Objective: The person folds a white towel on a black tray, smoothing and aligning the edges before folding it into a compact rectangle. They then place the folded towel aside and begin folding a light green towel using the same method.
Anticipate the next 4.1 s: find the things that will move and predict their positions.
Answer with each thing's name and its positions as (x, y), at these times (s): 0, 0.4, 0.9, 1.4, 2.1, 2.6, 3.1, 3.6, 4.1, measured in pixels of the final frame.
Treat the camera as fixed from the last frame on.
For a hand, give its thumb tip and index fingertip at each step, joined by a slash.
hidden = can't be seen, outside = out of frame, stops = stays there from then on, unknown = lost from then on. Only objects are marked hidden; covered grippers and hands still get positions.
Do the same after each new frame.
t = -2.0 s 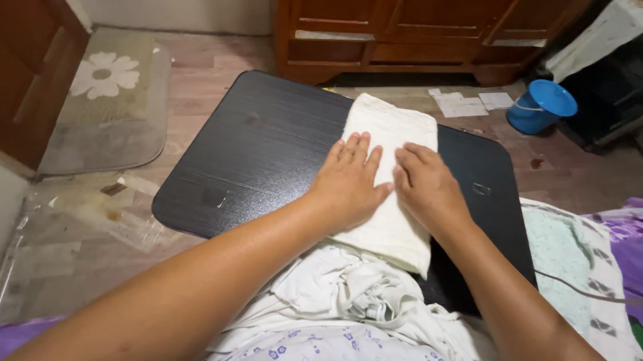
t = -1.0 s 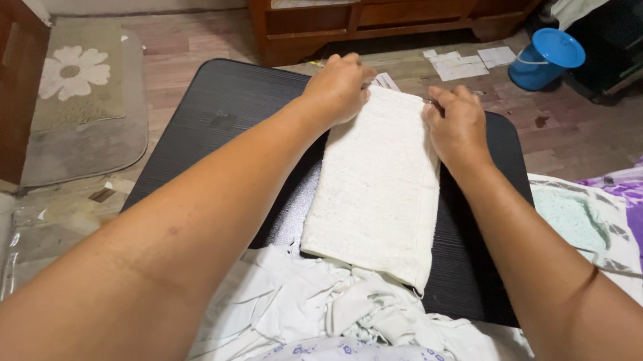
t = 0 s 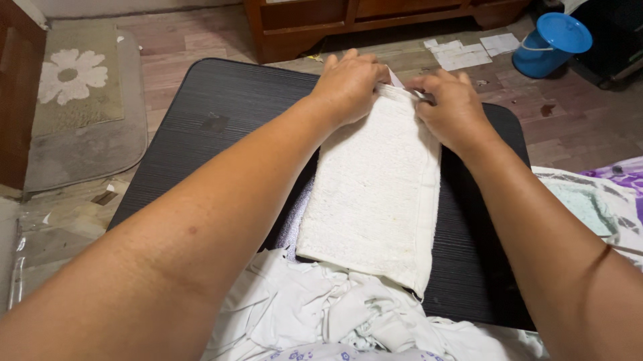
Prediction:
white towel: (375, 183) (374, 183) (375, 182) (373, 181) (375, 177) (378, 164) (363, 155) (298, 137) (259, 139)
left hand: (378, 93)/(388, 83) (378, 89)/(394, 79) (384, 94)/(390, 87) (390, 91)/(376, 80) (360, 85)/(383, 56) (384, 122)/(379, 92) (382, 128)/(362, 96) (314, 114)/(301, 84) (262, 121)/(237, 92)
right hand: (411, 111)/(407, 87) (414, 115)/(417, 98) (412, 112)/(411, 101) (409, 89)/(418, 106) (428, 93)/(433, 74) (396, 116)/(407, 94) (395, 127)/(407, 104) (338, 136)/(343, 105) (297, 147)/(299, 118)

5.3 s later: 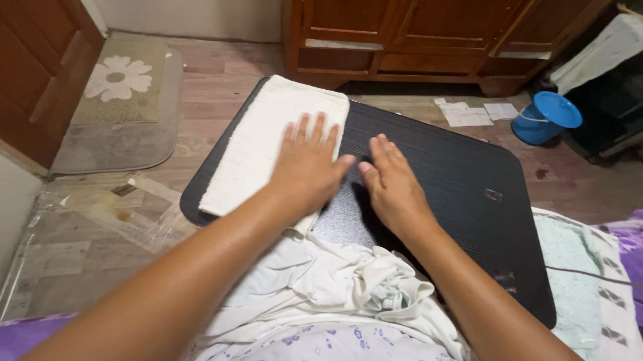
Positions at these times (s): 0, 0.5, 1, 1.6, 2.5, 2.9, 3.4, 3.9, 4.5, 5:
light green towel: (569, 279) (569, 279) (569, 279) (585, 272) (591, 193) (451, 172) (432, 157) (435, 162) (435, 166) (419, 170)
left hand: (350, 158)/(335, 123) (479, 210)/(483, 173) (540, 246)/(546, 211) (547, 239)/(548, 203) (542, 169)/(518, 147) (410, 123)/(399, 98) (396, 161)/(396, 137) (398, 172)/(398, 150) (393, 148)/(387, 152) (380, 124)/(380, 134)
right hand: (365, 166)/(376, 142) (512, 177)/(533, 158) (584, 241)/(626, 235) (583, 255)/(624, 247) (580, 171)/(588, 151) (443, 157)/(443, 126) (436, 179)/(436, 158) (456, 192)/(443, 170) (454, 184)/(460, 170) (449, 182)/(453, 173)

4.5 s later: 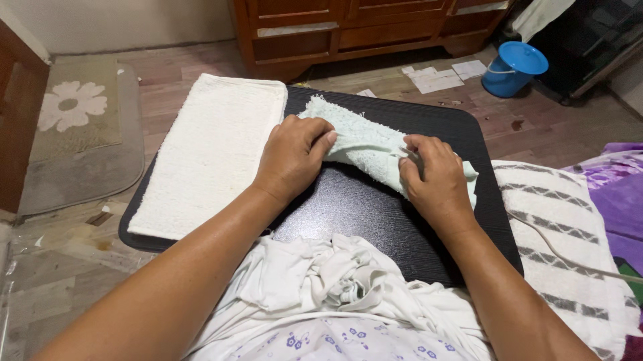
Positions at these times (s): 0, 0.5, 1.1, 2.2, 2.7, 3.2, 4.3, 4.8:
white towel: (213, 152) (213, 152) (213, 152) (213, 152) (211, 153) (191, 152) stops
light green towel: (374, 148) (355, 158) (370, 186) (361, 164) (359, 156) (364, 155) (351, 127) (376, 154)
left hand: (335, 135)/(331, 140) (315, 112)/(319, 122) (354, 133)/(344, 156) (348, 114)/(349, 110) (281, 123)/(263, 101) (333, 105)/(310, 80) (275, 80)/(274, 70) (342, 95)/(355, 62)
right hand: (405, 161)/(409, 145) (399, 159)/(403, 148) (429, 141)/(414, 141) (434, 145)/(418, 139) (379, 167)/(383, 141) (387, 164)/(386, 150) (444, 143)/(453, 147) (409, 161)/(408, 143)

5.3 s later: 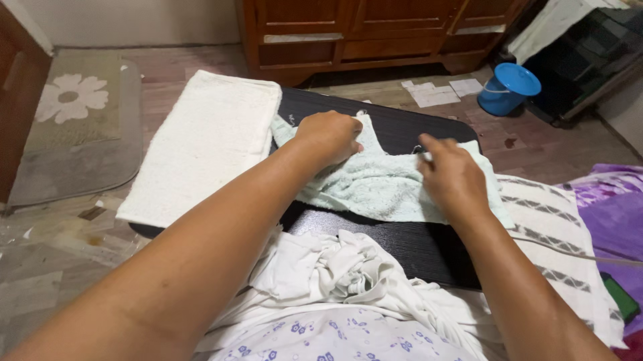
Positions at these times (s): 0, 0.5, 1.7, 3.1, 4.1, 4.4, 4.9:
light green towel: (392, 180) (382, 169) (368, 145) (369, 146) (380, 141) (379, 137) (374, 145)
left hand: (362, 150)/(358, 131) (338, 107)/(332, 106) (299, 93)/(292, 89) (359, 167)/(335, 120) (297, 174)/(301, 155) (279, 151)/(286, 145) (298, 147)/(290, 156)
right hand: (419, 159)/(423, 136) (449, 150)/(450, 149) (448, 153)/(451, 141) (411, 140)/(418, 118) (331, 194)/(336, 147) (354, 174)/(353, 155) (367, 180)/(357, 170)

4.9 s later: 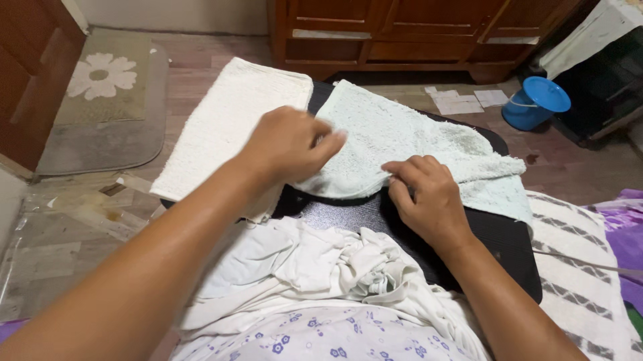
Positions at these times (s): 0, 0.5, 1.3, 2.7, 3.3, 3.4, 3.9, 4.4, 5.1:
light green towel: (407, 148) (415, 152) (407, 159) (400, 175) (406, 176) (406, 174) (400, 182) stops
left hand: (331, 143)/(321, 151) (417, 166)/(419, 152) (430, 172)/(428, 148) (445, 168)/(451, 149) (438, 109)/(431, 111) (430, 107)/(423, 109) (437, 179)/(436, 169) (462, 160)/(445, 172) (463, 155)/(465, 173)
right hand: (395, 183)/(387, 171) (438, 200)/(440, 183) (463, 205)/(465, 198) (457, 204)/(452, 191) (454, 204)/(467, 180) (455, 204)/(464, 184) (477, 184)/(470, 171) (451, 201)/(447, 188) (447, 206)/(461, 194)

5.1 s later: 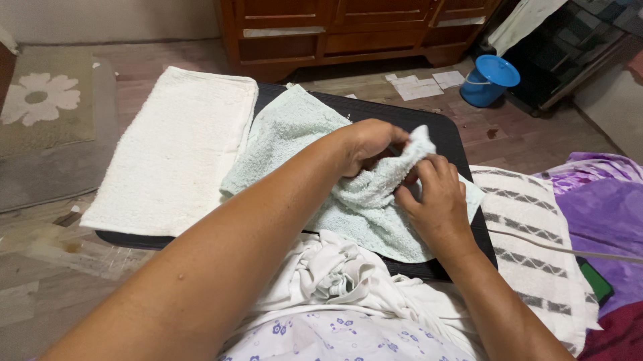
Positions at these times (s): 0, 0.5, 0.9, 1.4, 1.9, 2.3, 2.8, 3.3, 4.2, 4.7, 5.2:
light green towel: (352, 178) (351, 177) (357, 178) (356, 176) (355, 166) (359, 159) (376, 151) (377, 154) (361, 151) (351, 162) (382, 163)
left hand: (408, 139)/(414, 156) (395, 145)/(401, 138) (377, 125)/(390, 131) (413, 144)/(449, 86) (320, 121)/(309, 100) (339, 129)/(332, 107) (349, 139)/(342, 116) (308, 131)/(292, 109) (272, 112)/(260, 111) (224, 125)/(228, 103) (312, 95)/(315, 57)
right hand: (400, 191)/(411, 177) (395, 191)/(406, 175) (394, 193)/(412, 178) (402, 174)/(413, 158) (399, 168)/(408, 146) (388, 167)/(389, 145) (384, 164)/(392, 138) (352, 166)/(355, 135) (338, 154)/(347, 124) (295, 163)/(297, 132) (343, 120)/(330, 114)

